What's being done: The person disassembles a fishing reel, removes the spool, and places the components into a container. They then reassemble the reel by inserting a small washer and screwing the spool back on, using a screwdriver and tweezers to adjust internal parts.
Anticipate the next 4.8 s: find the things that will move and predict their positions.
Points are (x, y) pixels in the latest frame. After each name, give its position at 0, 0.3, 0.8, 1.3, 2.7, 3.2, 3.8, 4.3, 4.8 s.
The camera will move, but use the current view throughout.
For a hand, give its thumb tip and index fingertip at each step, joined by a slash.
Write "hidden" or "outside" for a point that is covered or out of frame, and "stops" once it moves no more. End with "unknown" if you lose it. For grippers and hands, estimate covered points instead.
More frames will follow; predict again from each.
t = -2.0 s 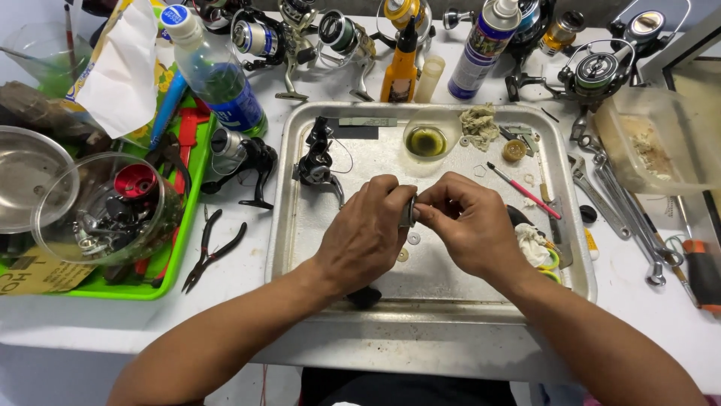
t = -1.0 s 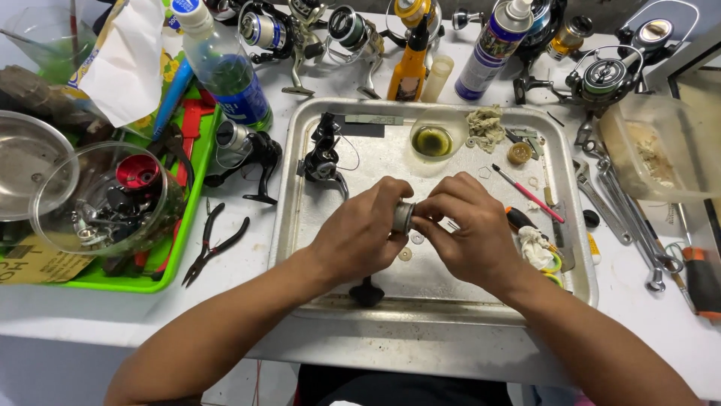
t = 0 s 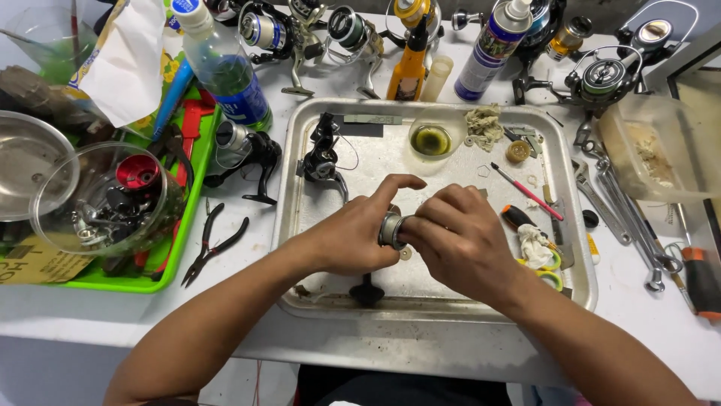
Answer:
silver fishing reel spool: (391, 229) (412, 210) (391, 231) (407, 207) (393, 212) (405, 206) (407, 227) (414, 215) (409, 217)
left hand: (390, 252)/(423, 188) (399, 215)/(427, 181) (388, 254)/(420, 183) (399, 213)/(437, 190) (399, 235)/(416, 173) (411, 230)/(415, 187) (411, 242)/(425, 209) (414, 221)/(428, 192) (417, 230)/(430, 198)
right hand: (397, 226)/(404, 229) (412, 208)/(415, 215) (400, 228)/(405, 229) (412, 200)/(415, 224) (408, 216)/(413, 216) (422, 216)/(428, 220) (427, 222)/(424, 225) (424, 215)/(427, 215) (419, 215)/(421, 213)

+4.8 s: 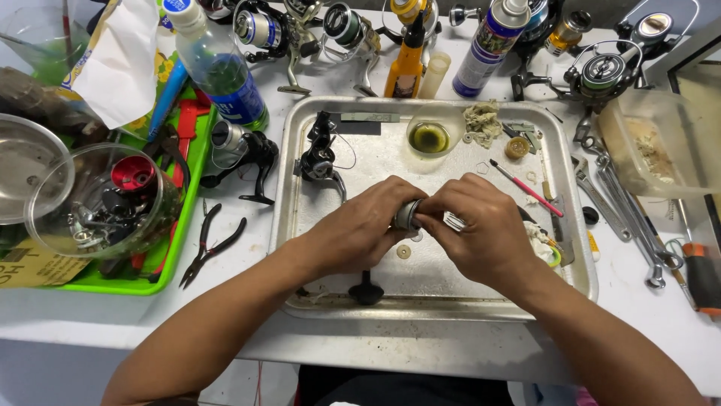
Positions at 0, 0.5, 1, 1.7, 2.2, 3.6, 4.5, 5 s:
silver fishing reel spool: (407, 215) (413, 209) (402, 201) (407, 219) (408, 235) (409, 226) (416, 221) (405, 232)
left hand: (415, 229)/(427, 197) (395, 211)/(424, 188) (409, 218)/(414, 179) (412, 245)/(426, 206) (414, 265)/(432, 223) (428, 253)/(427, 204) (423, 232)/(435, 215) (411, 229)/(425, 240)
right hand: (417, 214)/(418, 212) (416, 203)/(418, 211) (443, 197)/(466, 185) (431, 218)/(419, 221) (424, 237)/(422, 230) (426, 226)/(431, 225) (432, 224)/(436, 233) (424, 224)/(424, 233)

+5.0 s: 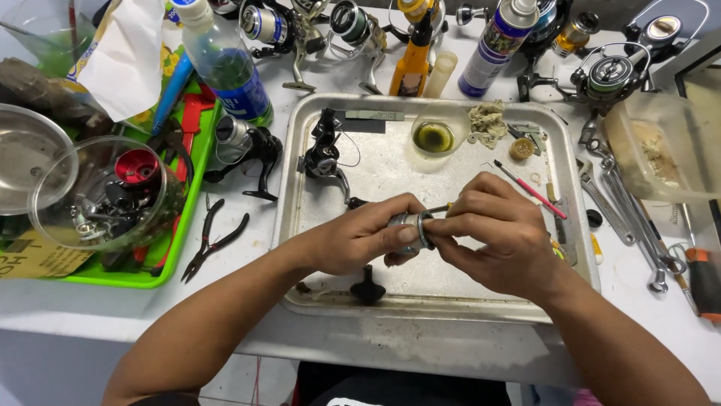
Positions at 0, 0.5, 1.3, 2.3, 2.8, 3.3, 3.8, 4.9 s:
silver fishing reel spool: (408, 231) (397, 207) (407, 217) (420, 211) (414, 237) (414, 236) (413, 226) (416, 223)
small folded gray sandpaper piece: hidden (420, 232) (441, 213) (451, 230) hidden hidden hidden hidden
left hand: (415, 229)/(428, 240) (404, 216)/(417, 207) (418, 243)/(407, 193) (417, 237)/(438, 187) (425, 258)/(421, 219) (415, 244)/(428, 218) (416, 245)/(424, 205) (410, 232)/(432, 201)
right hand: (427, 223)/(427, 232) (422, 239)/(423, 245) (447, 225)/(449, 205) (453, 227)/(454, 213) (430, 244)/(429, 239) (424, 232)/(437, 236) (420, 225)/(435, 226) (415, 215)/(422, 220)

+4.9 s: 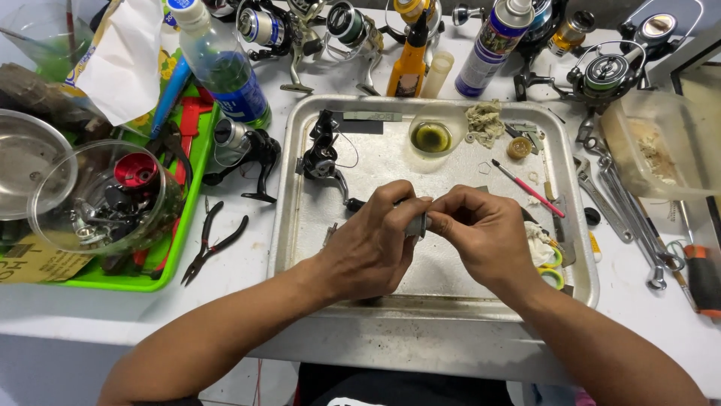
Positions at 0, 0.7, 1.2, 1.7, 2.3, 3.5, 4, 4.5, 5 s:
silver fishing reel spool: (416, 223) (411, 219) (414, 220) (403, 213) (408, 218) (385, 202) (396, 192) (407, 208) (402, 202)
left hand: (409, 232)/(431, 201) (403, 233)/(427, 198) (398, 221)/(429, 206) (413, 234)/(414, 180) (414, 247)/(414, 198) (380, 182)/(398, 188) (401, 210)/(391, 195) (412, 231)/(405, 186) (399, 224)/(413, 185)
right hand: (415, 215)/(422, 220) (416, 213)/(427, 216) (410, 217)/(418, 221) (450, 267)/(456, 269) (455, 270)/(473, 264) (423, 249)/(413, 246) (464, 206)/(475, 188) (448, 228)/(433, 213) (449, 234)/(425, 215)

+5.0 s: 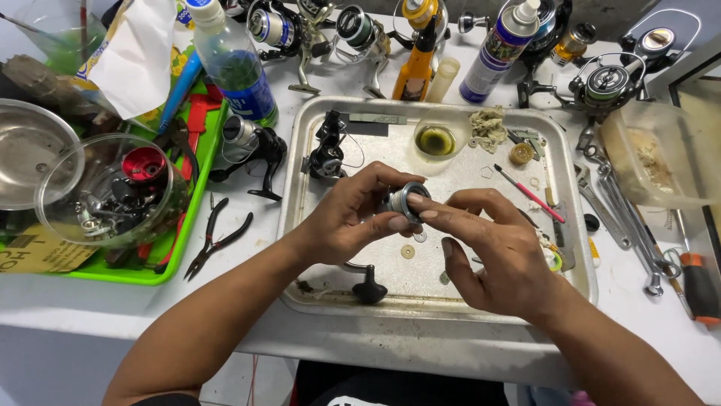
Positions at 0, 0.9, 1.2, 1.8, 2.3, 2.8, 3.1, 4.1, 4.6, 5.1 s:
silver fishing reel spool: (408, 202) (395, 198) (401, 197) (385, 231) (383, 241) (384, 233) (386, 228) (386, 199) (413, 203) (409, 219)
left hand: (404, 223)/(419, 186) (394, 209)/(394, 188) (401, 208)/(412, 211) (406, 195)/(397, 228) (407, 198)/(404, 246) (400, 186)/(402, 238) (401, 185)/(408, 226) (371, 168)/(402, 179) (400, 217)/(412, 185) (414, 243)/(427, 202)
right hand: (454, 235)/(431, 215) (447, 239)/(423, 195) (465, 248)/(423, 185) (438, 260)/(396, 246) (462, 199)/(467, 181) (455, 215)/(448, 206) (436, 293)/(415, 245) unknown

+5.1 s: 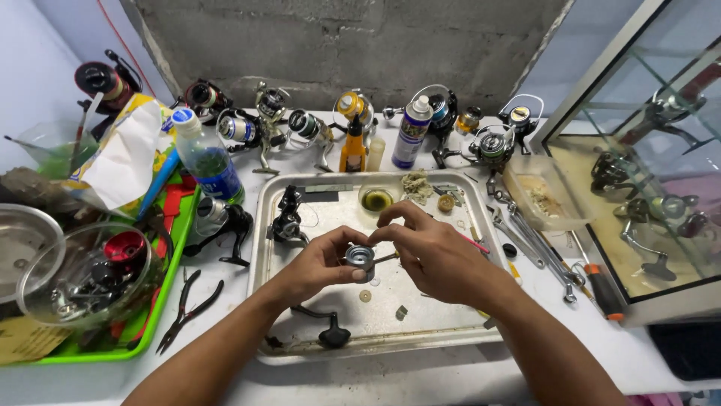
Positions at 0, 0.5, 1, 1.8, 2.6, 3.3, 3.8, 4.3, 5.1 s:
silver fishing reel spool: (359, 259) (358, 257) (364, 256) (363, 255) (363, 250) (359, 254) (364, 261) (347, 241) (342, 237)
left hand: (365, 278)/(373, 244) (364, 277)/(369, 240) (373, 273)/(368, 241) (374, 271)/(363, 244) (368, 267)/(363, 236) (371, 269)/(363, 240) (376, 270)/(370, 248) (364, 254)/(352, 231) (350, 250)/(353, 222)
right hand: (404, 247)/(373, 243) (404, 245)/(372, 238) (375, 266)/(355, 240) (378, 254)/(363, 240) (399, 246)/(366, 234) (382, 257)/(367, 231) (375, 262)/(367, 241) (372, 268)/(354, 235) (375, 284)/(361, 221)

